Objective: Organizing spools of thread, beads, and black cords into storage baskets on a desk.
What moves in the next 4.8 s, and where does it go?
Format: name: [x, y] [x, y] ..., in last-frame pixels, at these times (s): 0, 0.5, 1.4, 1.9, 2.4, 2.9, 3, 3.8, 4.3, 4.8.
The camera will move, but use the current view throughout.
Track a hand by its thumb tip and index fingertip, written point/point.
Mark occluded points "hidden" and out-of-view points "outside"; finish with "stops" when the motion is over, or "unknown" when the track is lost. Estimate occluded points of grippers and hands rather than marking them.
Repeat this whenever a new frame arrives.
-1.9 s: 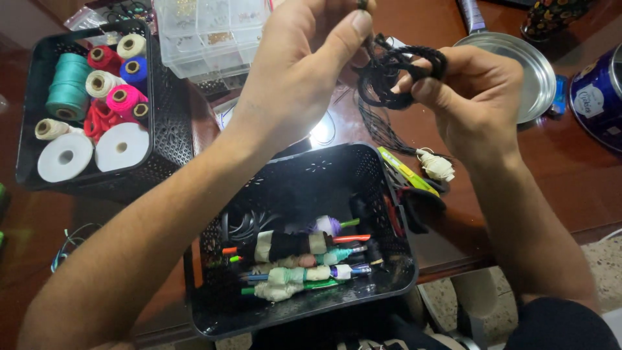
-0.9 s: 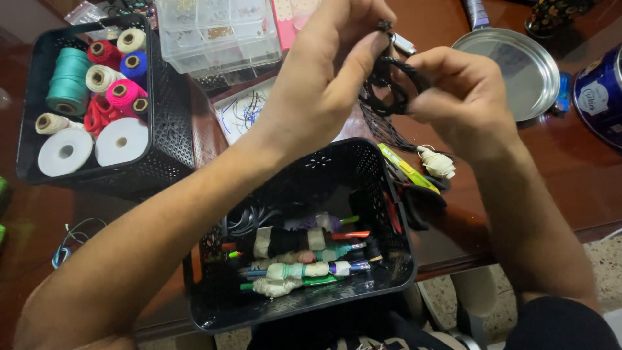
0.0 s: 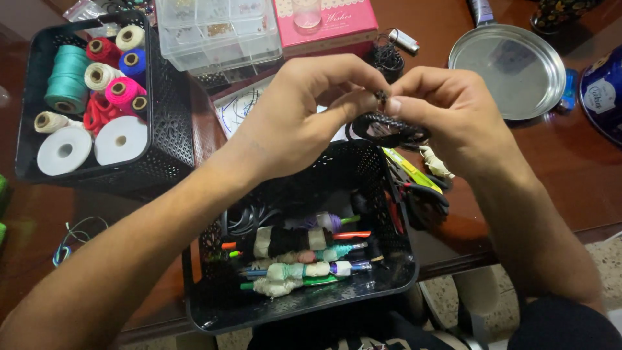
coiled black braided cord: [387, 126] [388, 143] [373, 143] [367, 141] [361, 140] [390, 136] [386, 138] [395, 152] [391, 159] [392, 102]
left hand: [372, 100]/[385, 91] [375, 118]/[386, 80] [349, 121]/[343, 112] [338, 126]/[344, 98] [350, 111]/[340, 107] [348, 126]/[359, 109] [350, 120]/[362, 107] [382, 117]/[370, 134] [391, 104]/[361, 126] [320, 85]/[306, 97]
right hand: [397, 103]/[387, 99] [386, 116]/[382, 118] [379, 104]/[367, 109] [367, 127]/[360, 106] [363, 120]/[364, 102] [388, 121]/[388, 117] [386, 123]/[386, 105] [386, 124]/[390, 125] [406, 136]/[411, 144] [430, 118]/[430, 95]

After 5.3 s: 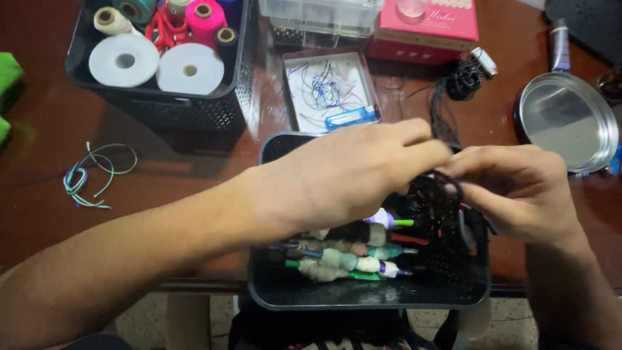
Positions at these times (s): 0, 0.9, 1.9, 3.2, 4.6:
ball of black cord: [464, 80] [464, 80] [464, 80] [464, 80] [486, 77]
left hand: [401, 182]/[446, 155] [286, 176]/[281, 151] [283, 182]/[279, 167] [326, 174]/[315, 111] [326, 174]/[320, 131]
right hand: [457, 186]/[449, 170] [415, 218]/[414, 178] [376, 211]/[368, 187] [498, 79]/[500, 77] [493, 91]/[503, 80]

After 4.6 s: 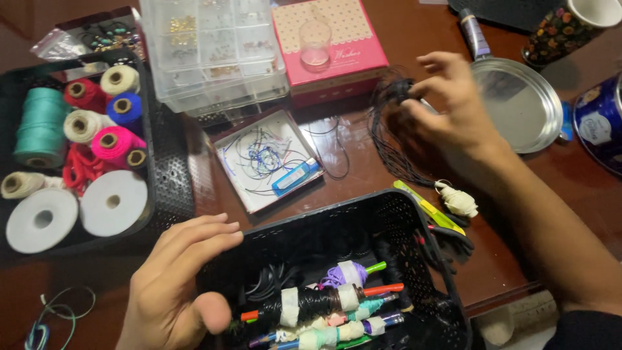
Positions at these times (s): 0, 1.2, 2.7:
ball of black cord: [398, 94] [440, 207] hidden
left hand: [227, 318]/[231, 237] [237, 325]/[227, 244] [230, 306]/[227, 249]
right hand: [409, 107]/[414, 95] [460, 204]/[432, 181] [300, 287]/[278, 270]

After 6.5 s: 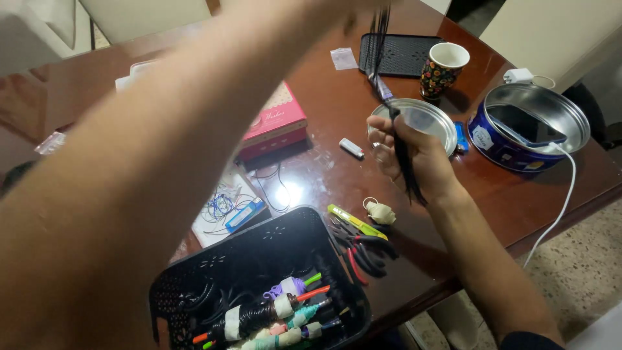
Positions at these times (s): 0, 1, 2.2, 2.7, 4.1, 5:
bundle of thin black strands: [394, 115] [360, 161] [341, 224] [302, 264] [310, 257] [310, 257]
single thin black cord: [276, 187] [276, 187] [276, 187] [276, 187] [276, 187] [283, 167]
right hand: [405, 114]/[375, 122] [385, 165]/[381, 171] [306, 244]/[307, 248] [318, 265]/[288, 250] [317, 166]/[298, 156] [329, 173]/[305, 162]

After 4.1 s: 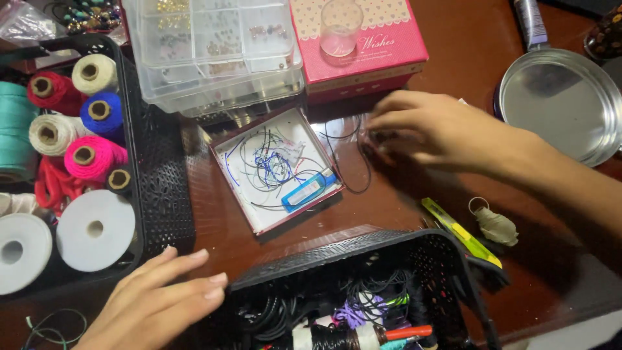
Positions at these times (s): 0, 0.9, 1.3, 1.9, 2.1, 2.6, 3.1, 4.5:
single thin black cord: [354, 154] [356, 139] [359, 134] outside outside outside hidden [525, 167]
left hand: [192, 320]/[216, 290] [243, 339]/[217, 291] [247, 349]/[221, 297] [343, 305]/[328, 201] [543, 130]/[520, 96] [93, 83]/[153, 126] outside/[18, 174] [538, 258]/[469, 265]
right hand: [399, 150]/[374, 127] [412, 164]/[382, 138] [407, 151]/[387, 119] outside unknown

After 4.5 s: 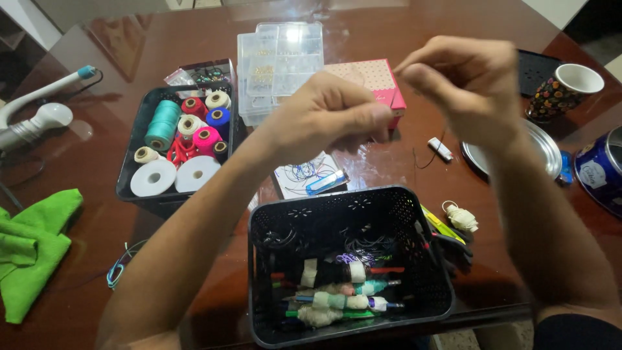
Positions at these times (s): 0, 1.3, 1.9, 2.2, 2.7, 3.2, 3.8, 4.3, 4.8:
single thin black cord: [408, 112] [424, 129] [429, 112] [421, 119] [419, 109] [420, 144] [429, 165] [409, 170] [412, 179]
left hand: [382, 107]/[379, 138] [403, 155]/[431, 136] [400, 146]/[435, 129] [398, 153]/[431, 105] [390, 161]/[432, 120] [407, 171]/[428, 164] [409, 179]/[421, 181] [396, 157]/[415, 186] [405, 207]/[401, 198]
right hand: [406, 74]/[401, 75] [415, 109]/[408, 108] [430, 130]/[415, 123] [456, 130]/[448, 133] [406, 155]/[397, 150] [427, 116]/[421, 114] [423, 146]/[417, 125] [426, 170]/[423, 147] [417, 191]/[410, 166]

